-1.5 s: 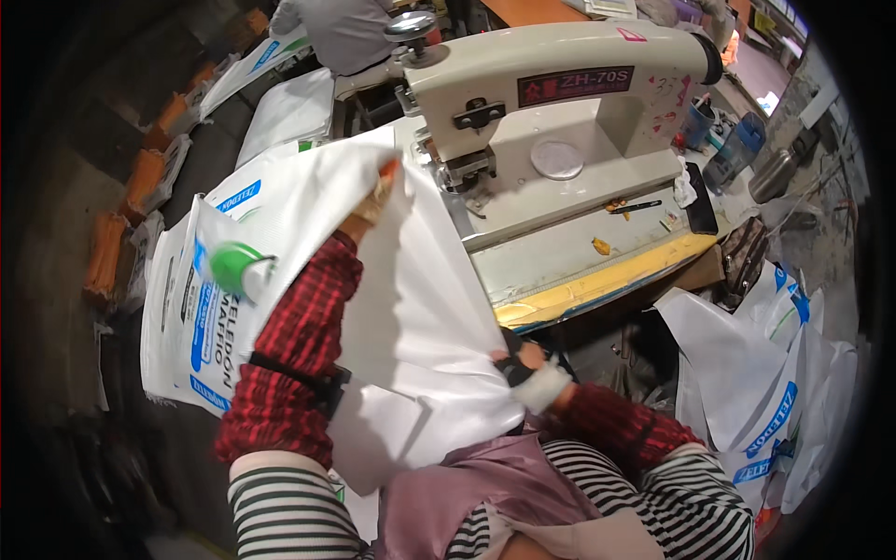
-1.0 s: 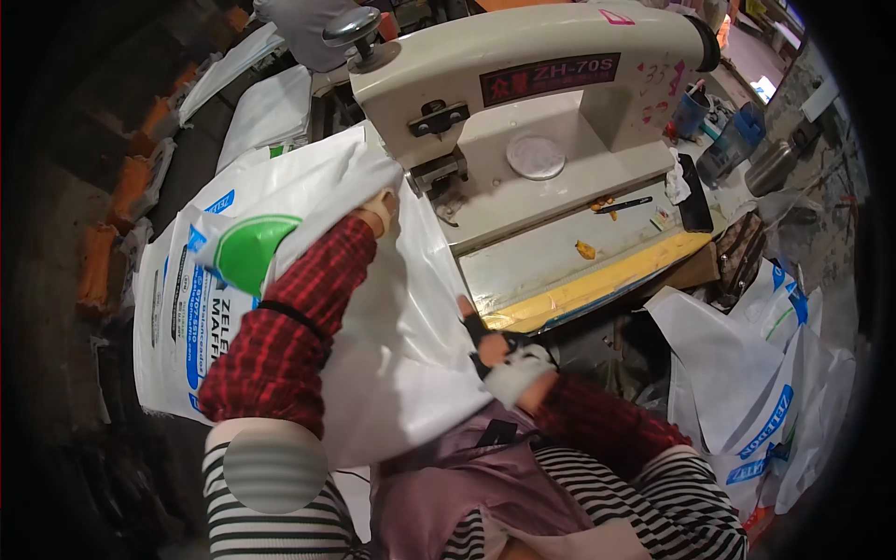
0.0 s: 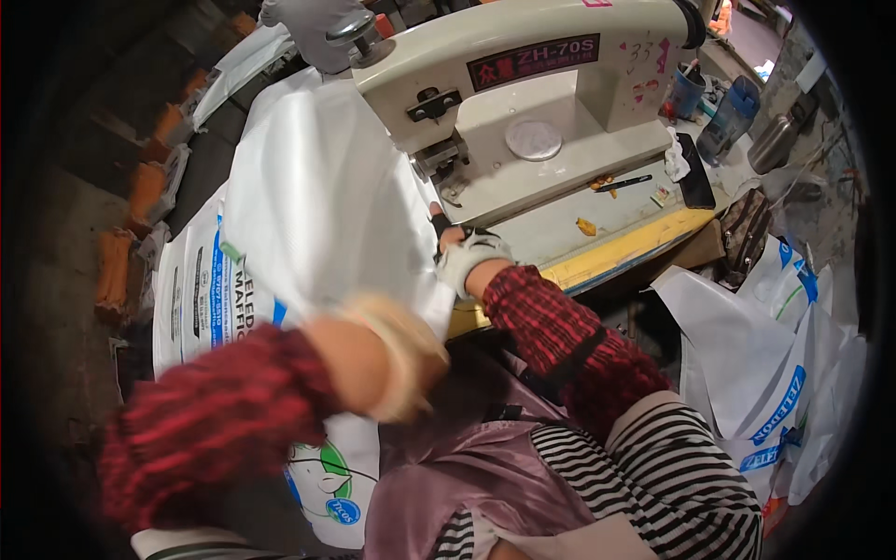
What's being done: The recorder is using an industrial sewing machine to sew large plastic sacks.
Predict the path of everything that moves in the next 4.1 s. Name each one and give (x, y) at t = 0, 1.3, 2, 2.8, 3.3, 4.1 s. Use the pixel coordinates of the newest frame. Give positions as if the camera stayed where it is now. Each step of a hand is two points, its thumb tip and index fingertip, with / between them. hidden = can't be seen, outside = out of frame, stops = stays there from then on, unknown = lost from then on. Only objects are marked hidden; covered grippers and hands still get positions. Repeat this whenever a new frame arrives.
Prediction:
white woven sack with green pig logo: (322, 231) (315, 235) (314, 271) (244, 209) (163, 265) (164, 390)
left hand: (416, 407)/(407, 380) (461, 446)/(441, 423) (470, 406)/(468, 395) (348, 199)/(343, 197) (228, 312)/(222, 307) (195, 474)/(203, 478)
right hand: (451, 261)/(456, 246) (459, 280)/(456, 253) (481, 308)/(482, 295) (451, 249)/(451, 256) (301, 216)/(303, 191) outside

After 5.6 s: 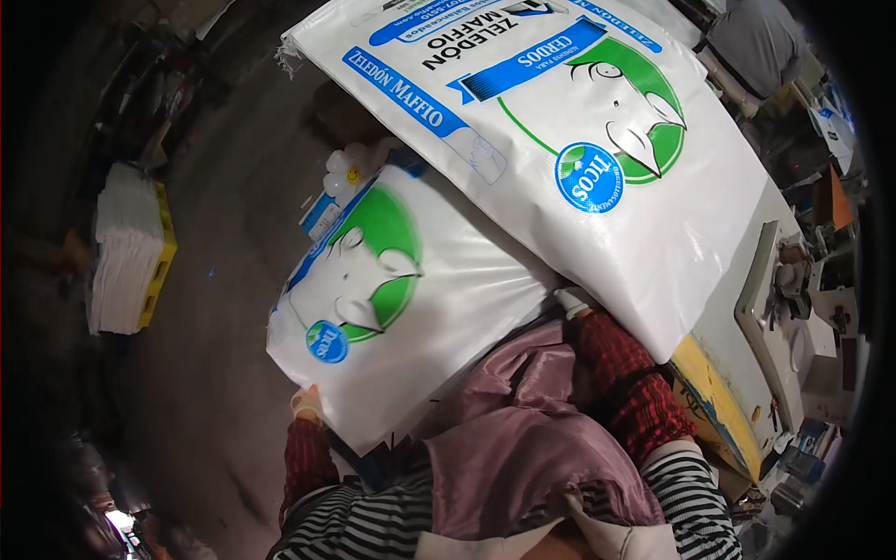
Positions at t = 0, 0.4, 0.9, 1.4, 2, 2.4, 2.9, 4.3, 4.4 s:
white woven sack with green pig logo: (399, 301) (417, 290) (601, 472) stops
white woven sack with green pig logo: (560, 119) (560, 119) (560, 119) (571, 110) (597, 125) (631, 200) (630, 210) (666, 211) (666, 211)
left hand: (314, 391)/(310, 395) (353, 397)/(340, 386) (514, 296)/(508, 287) (678, 222)/(668, 217) outside (791, 125)/(770, 124) (774, 112)/(771, 124) (648, 498)/(648, 478) (646, 502)/(647, 480)
right hand: (541, 301)/(542, 299) (563, 286)/(564, 280) (552, 320)/(553, 306) (679, 363)/(677, 337) (728, 253)/(728, 240) (718, 378)/(720, 377) (710, 382)/(721, 367) (728, 340)/(721, 341) (717, 352)/(716, 343)

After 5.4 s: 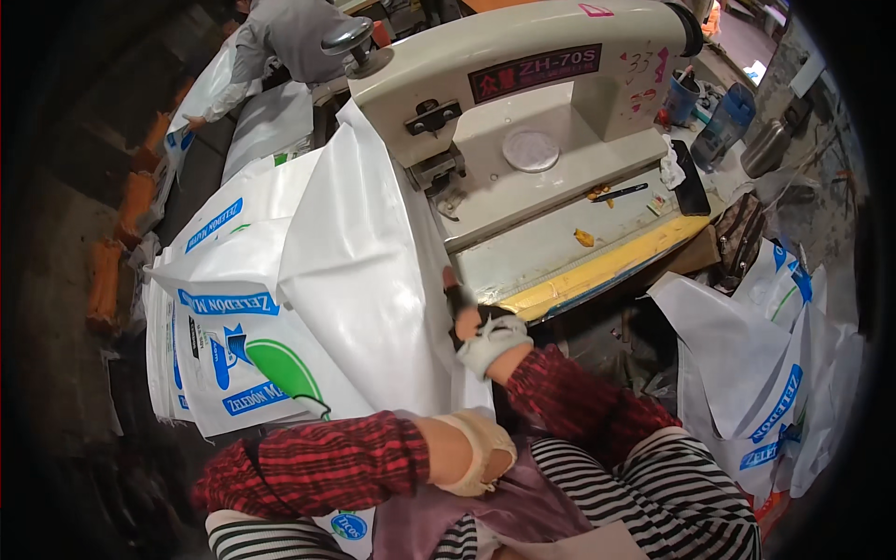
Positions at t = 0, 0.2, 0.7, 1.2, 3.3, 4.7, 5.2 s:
white woven sack with green pig logo: (329, 287) (315, 281) (298, 268) (310, 279) (163, 537) (318, 476) (335, 508)
left hand: (475, 479)/(468, 463) (493, 476)/(497, 449) (409, 405)/(409, 401) (498, 421)/(489, 414) outside (419, 528)/(411, 526) (350, 328)/(312, 308)
right hand: (462, 345)/(467, 340) (456, 309)/(460, 299) (479, 344)/(470, 322) (463, 318)/(461, 300) (270, 192)/(262, 177) (382, 386)/(382, 375) (416, 414)/(404, 401)

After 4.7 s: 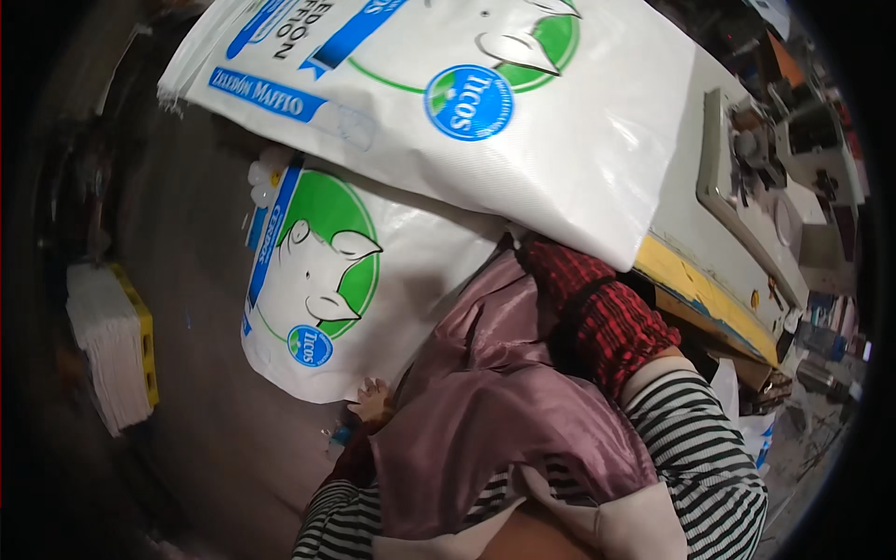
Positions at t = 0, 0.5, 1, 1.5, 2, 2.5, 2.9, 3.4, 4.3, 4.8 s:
white woven sack with green pig logo: (357, 280) (629, 436) stops
white woven sack with green pig logo: (448, 84) (448, 84) (450, 48) (521, 59) (555, 120) (550, 135) (530, 111) (570, 106) (561, 100) (560, 96)
left hand: (383, 389)/(375, 381) (630, 182)/(628, 128) (601, 119)/(593, 117) unknown
right hand: (501, 229)/(503, 218) (535, 293)/(530, 269) (673, 153)/(689, 141) (682, 190)/(676, 183) (700, 312)/(693, 300) (679, 358)/(679, 331) (659, 290)/(652, 276) (664, 308)/(674, 266) (677, 275)/(673, 262) (685, 269)/(677, 264)

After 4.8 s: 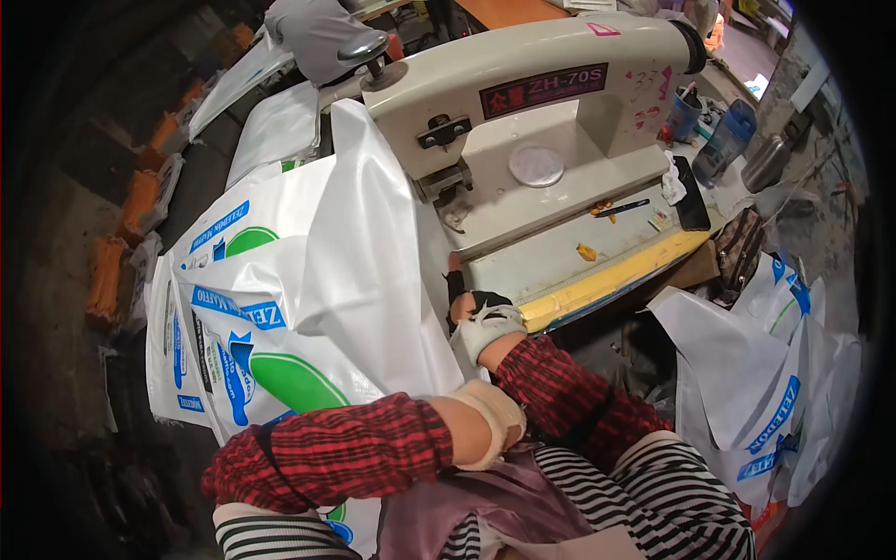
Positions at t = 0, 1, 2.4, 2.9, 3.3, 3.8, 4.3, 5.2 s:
white woven sack with green pig logo: (329, 294) (304, 217) (141, 390) (217, 532) (255, 544) (284, 491) (258, 454) (258, 454)
left hand: (488, 452)/(503, 427) (468, 314)/(458, 304) (264, 439)/(264, 434) outside outside (362, 554)/(356, 557) (345, 434)/(338, 428) (294, 310)/(290, 306)
right hand: (463, 331)/(471, 325) (461, 269)/(454, 233) outside (243, 321)/(238, 304) (374, 433)/(375, 422) (406, 375)/(410, 372) (422, 393)/(417, 382) (361, 259)/(378, 241)

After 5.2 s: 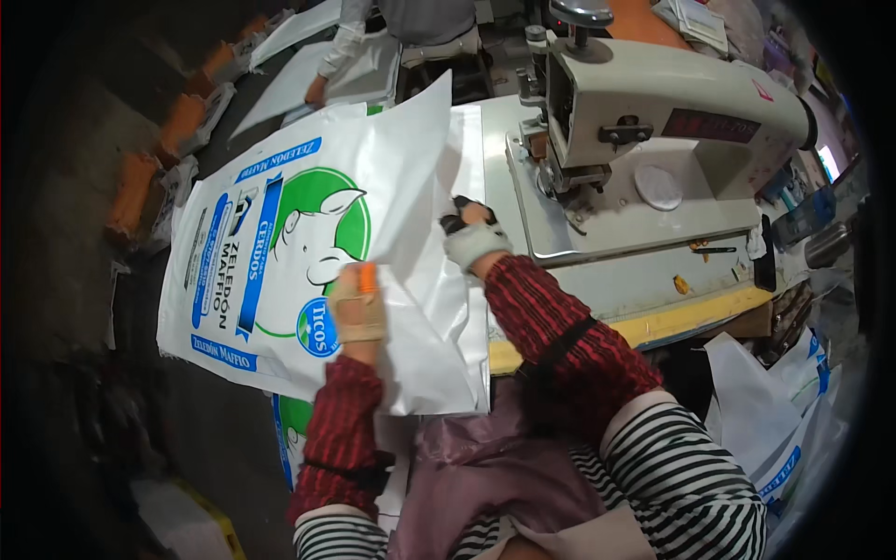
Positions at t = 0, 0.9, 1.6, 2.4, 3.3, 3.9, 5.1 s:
white woven sack with green pig logo: (322, 252) (388, 270) (405, 271) (381, 216) (391, 262) (395, 254) (329, 197)
left hand: (356, 275)/(351, 269) (389, 99)/(385, 89) (495, 198)/(486, 195) (360, 340)/(351, 321) (562, 500)/(555, 487) (571, 486)/(570, 474) (504, 210)/(490, 202)
right hand: (445, 231)/(464, 216) (538, 387)/(534, 370) (564, 398)/(561, 390) (551, 266)/(552, 231) (554, 345)/(555, 339) (549, 357)/(552, 328) (578, 265)/(564, 249)

